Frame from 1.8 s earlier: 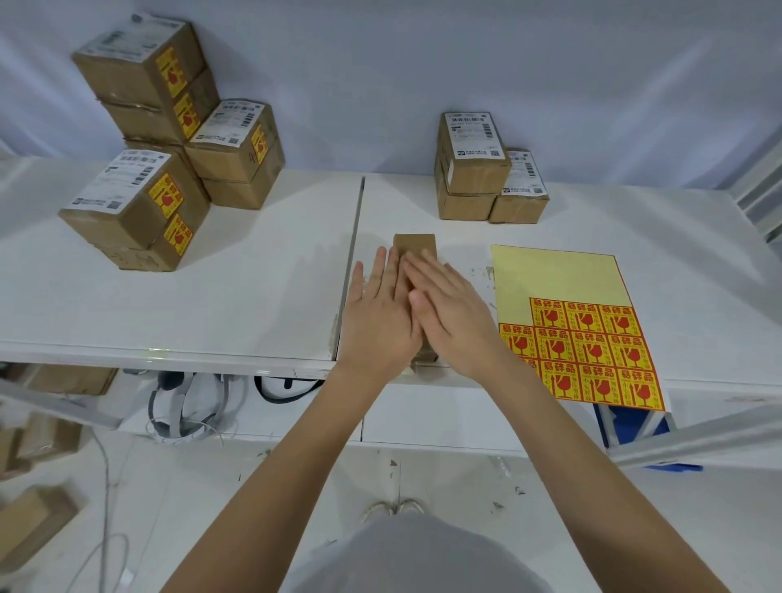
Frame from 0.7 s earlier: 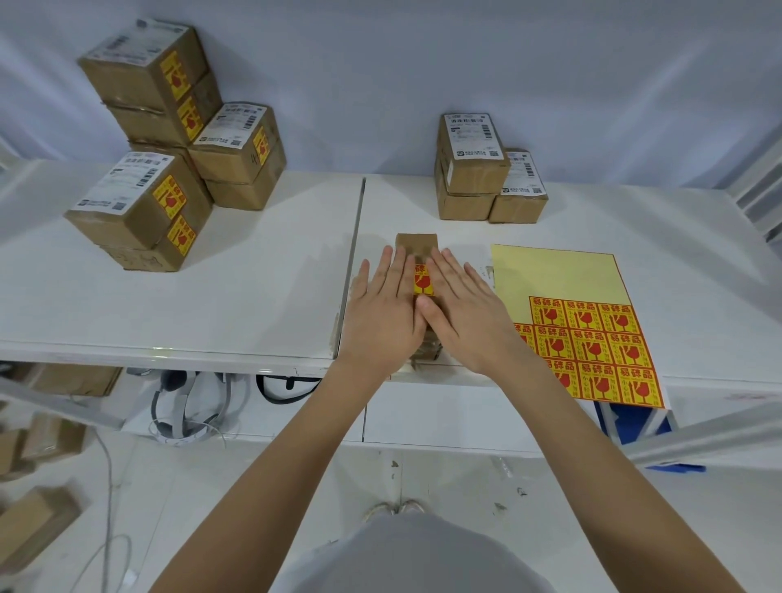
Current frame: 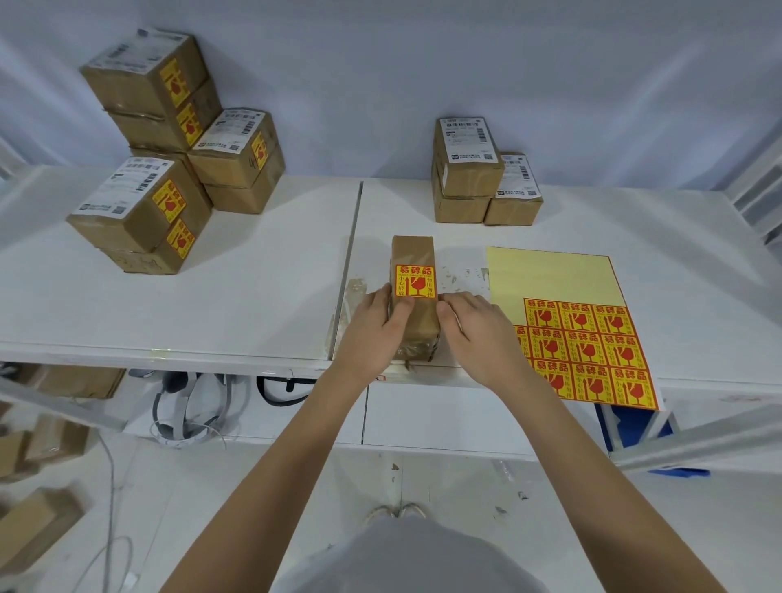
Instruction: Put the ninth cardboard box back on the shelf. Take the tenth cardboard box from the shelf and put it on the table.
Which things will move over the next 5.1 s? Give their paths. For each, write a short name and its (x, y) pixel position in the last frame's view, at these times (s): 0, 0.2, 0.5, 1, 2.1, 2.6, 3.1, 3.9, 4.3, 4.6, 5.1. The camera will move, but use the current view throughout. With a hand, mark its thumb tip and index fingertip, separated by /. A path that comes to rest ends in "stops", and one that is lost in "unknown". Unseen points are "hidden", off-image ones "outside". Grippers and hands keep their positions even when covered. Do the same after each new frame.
taped brown cardboard box: (414, 297) (419, 294) (412, 277) (379, 221) (310, 194) (216, 166) (122, 154) (151, 174) (121, 174) stops
cardboard box with shipping label: (468, 156) (468, 156) (468, 156) (468, 156) (415, 129) (332, 152) (275, 214) (290, 248) (288, 247) (311, 236) (370, 245)
red and yellow fragile sticker: (414, 281) (420, 280) (420, 267) (396, 208) (326, 186) (223, 165) (124, 165) (145, 172) stops
left hand: (407, 294)/(412, 286) (416, 288)/(413, 274) (411, 278)/(382, 262) (395, 219)/(353, 222) (331, 195)/(290, 199) (217, 174)/(160, 153) (119, 175)/(50, 151) (136, 176)/(82, 149) (158, 141)/(128, 121) (301, 230)/(269, 228) (349, 240)/(337, 219)
right hand: (442, 301)/(437, 304) (444, 302)/(438, 307) (439, 292)/(432, 303) (439, 194)/(444, 193) (391, 140)/(439, 108) (295, 166)/(351, 129) (230, 226)/(289, 189) (258, 270)/(305, 227) (258, 267)/(307, 231) (280, 264)/(336, 228) (390, 251)/(411, 240)

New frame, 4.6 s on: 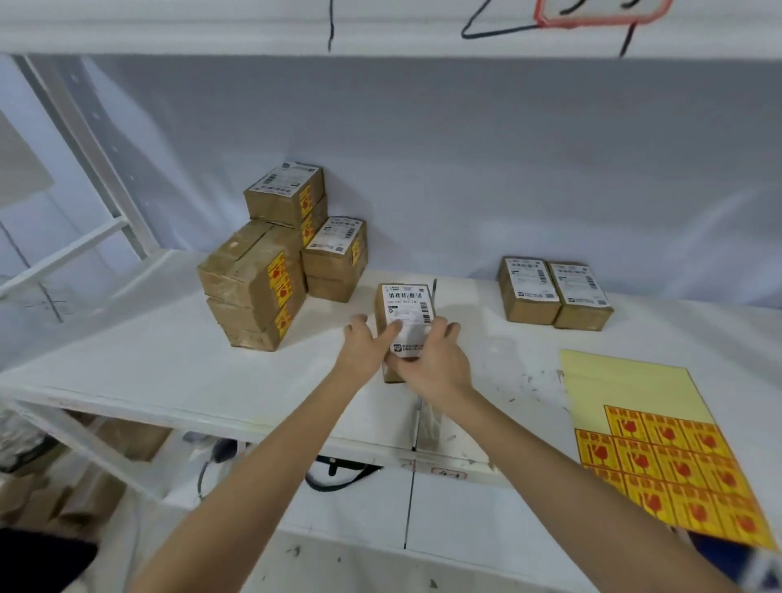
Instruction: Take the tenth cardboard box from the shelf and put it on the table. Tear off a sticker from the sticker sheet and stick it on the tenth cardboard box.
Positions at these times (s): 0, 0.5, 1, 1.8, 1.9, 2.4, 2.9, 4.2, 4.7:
cardboard box with shipping label: (406, 329) (460, 343) (522, 363) (538, 399) (539, 399) (527, 399) (533, 394) stops
yellow sheet of fragile stickers: (654, 434) (654, 434) (654, 434) (654, 434) (654, 434) (654, 434) (654, 434) (702, 464) (769, 402)
red and yellow fragile sticker: (626, 423) (626, 423) (626, 423) (626, 423) (626, 423) (626, 423) (626, 423) (626, 423) (696, 372)
left hand: (400, 324)/(366, 319) (444, 337)/(431, 317) (535, 370)/(526, 358) (550, 406)/(516, 385) (561, 396)/(518, 399) (519, 390)/(515, 403) (634, 431)/(632, 388) (646, 432)/(628, 417) (732, 360)/(709, 346)
right hand: (382, 353)/(430, 325) (483, 350)/(496, 340) (523, 389)/(545, 355) (555, 413)/(562, 396) (554, 409)/(563, 391) (534, 404)/(536, 383) (628, 449)/(638, 430) (688, 503)/(665, 473) (735, 372)/(744, 364)

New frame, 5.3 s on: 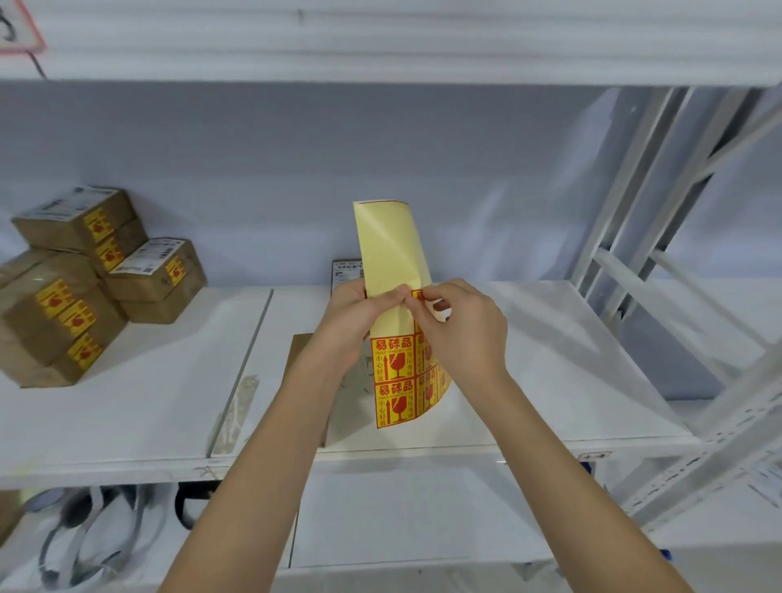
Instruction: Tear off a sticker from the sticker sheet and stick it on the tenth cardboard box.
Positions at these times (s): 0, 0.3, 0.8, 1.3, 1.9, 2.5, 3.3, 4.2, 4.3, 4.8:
yellow sheet of fragile stickers: (403, 315) (400, 319) (422, 318) (428, 329) (436, 384) (432, 398) (447, 412) (428, 406) stops
red and yellow fragile sticker: (420, 300) (421, 303) (437, 322) (441, 325) (423, 377) (423, 386) (417, 405) (415, 421) stops
left hand: (407, 288)/(407, 282) (411, 294)/(411, 283) (423, 307)/(423, 296) (425, 312)/(401, 262) (405, 362)/(405, 330) (408, 373)/(410, 340) (394, 402)/(406, 375) (394, 423)/(390, 405) (396, 417)/(393, 391) (397, 417)/(393, 382)
right hand: (407, 291)/(419, 295) (414, 297)/(416, 298) (423, 311)/(431, 322) (436, 307)/(445, 317) (414, 361)/(424, 358) (407, 370)/(416, 373) (407, 401)/(407, 380) (404, 409)/(395, 401) stops

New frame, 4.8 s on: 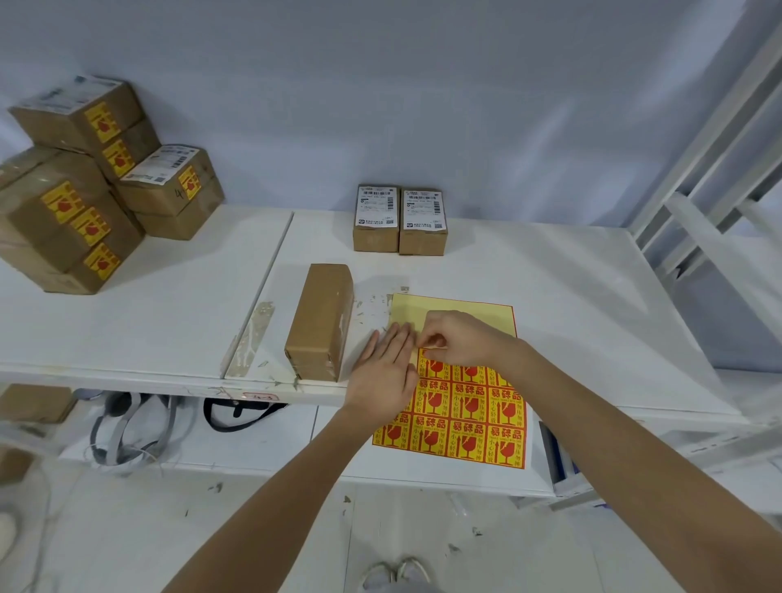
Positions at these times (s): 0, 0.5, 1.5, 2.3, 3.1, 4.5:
red and yellow fragile sticker: (434, 363) (434, 363) (478, 346) (447, 336) (315, 280) (321, 298)
left hand: (414, 362)/(414, 324) (414, 360)/(411, 325) (419, 330)/(416, 300) (449, 324)/(444, 320) (298, 272)/(299, 282) (309, 281)/(311, 290)
right hand: (423, 353)/(415, 346) (423, 345)/(423, 347) (486, 349)/(487, 334) (461, 332)/(454, 314) (333, 274)/(329, 279) (335, 288)/(339, 296)

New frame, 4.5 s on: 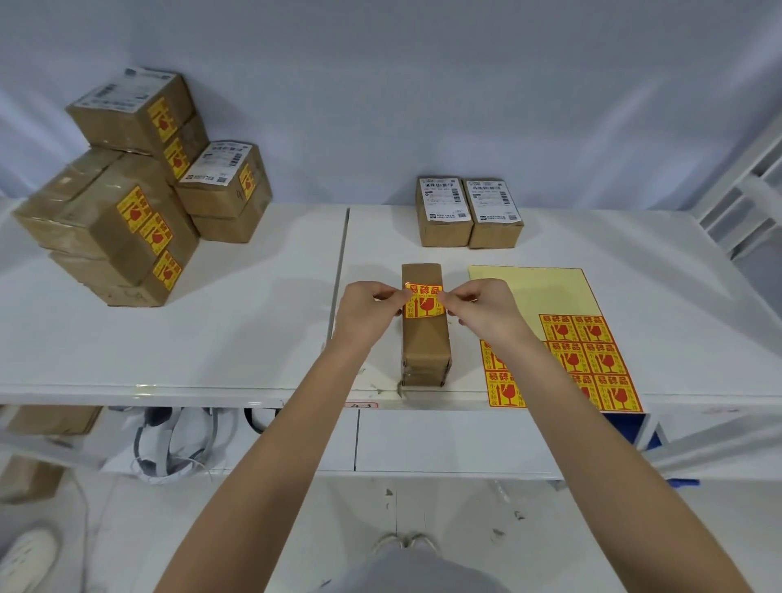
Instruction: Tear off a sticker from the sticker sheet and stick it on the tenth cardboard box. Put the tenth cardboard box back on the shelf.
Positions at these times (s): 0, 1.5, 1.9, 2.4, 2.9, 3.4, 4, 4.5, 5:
cardboard box with shipping label: (425, 324) (425, 324) (425, 324) (425, 324) (425, 324) (425, 324) (425, 324) (431, 310) (386, 288)
red and yellow fragile sticker: (424, 301) (425, 303) (426, 304) (429, 304) (426, 301) (426, 301) (426, 301) (436, 293) (396, 269)
left hand: (411, 284)/(406, 292) (412, 286)/(403, 294) (412, 291)/(393, 267) (422, 307)/(410, 275) (418, 308)/(409, 272) (422, 311)/(414, 274) (416, 310)/(401, 277) (437, 299)/(418, 281) (398, 286)/(373, 286)
right hand: (438, 289)/(438, 298) (437, 292)/(444, 299) (438, 293)/(452, 295) (441, 292)/(449, 294) (433, 323)/(430, 282) (427, 325)/(431, 282) (428, 329)/(437, 283) (441, 301)/(438, 280) (411, 267)/(406, 261)

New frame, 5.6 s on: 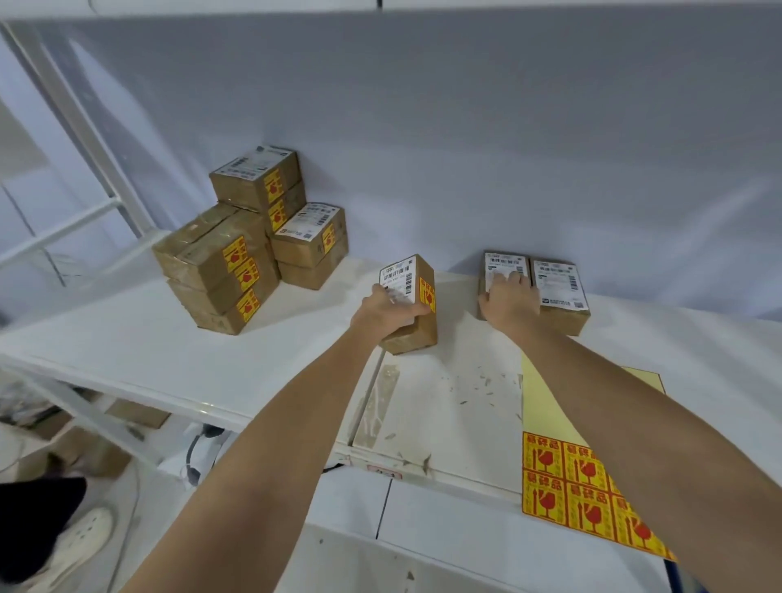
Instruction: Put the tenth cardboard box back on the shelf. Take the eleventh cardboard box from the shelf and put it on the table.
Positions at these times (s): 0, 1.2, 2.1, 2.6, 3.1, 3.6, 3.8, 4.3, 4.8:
cardboard box with shipping label: (408, 302) (355, 244) (307, 195) (307, 199) (301, 204) stops
cardboard box with shipping label: (503, 281) (439, 264) (417, 272) (422, 277) (431, 277) (448, 308) (463, 329) (478, 369) (481, 399)
red and yellow fragile sticker: (426, 293) (377, 241) hidden hidden hidden (327, 209) stops
left hand: (434, 306)/(389, 297) (377, 255)/(338, 235) (329, 214)/(296, 189) (324, 207)/(299, 186) (424, 270)/(399, 264) (440, 303)/(434, 288) (450, 324)/(448, 308) (505, 367)/(463, 346) (487, 382)/(474, 381)
right hand: (485, 290)/(501, 277) (408, 267)/(454, 247) (392, 275)/(436, 258) (397, 279)/(442, 262) (407, 291)/(450, 270) (453, 320)/(488, 302) (474, 341)/(490, 335) (475, 390)/(502, 363) (505, 411)/(506, 384)

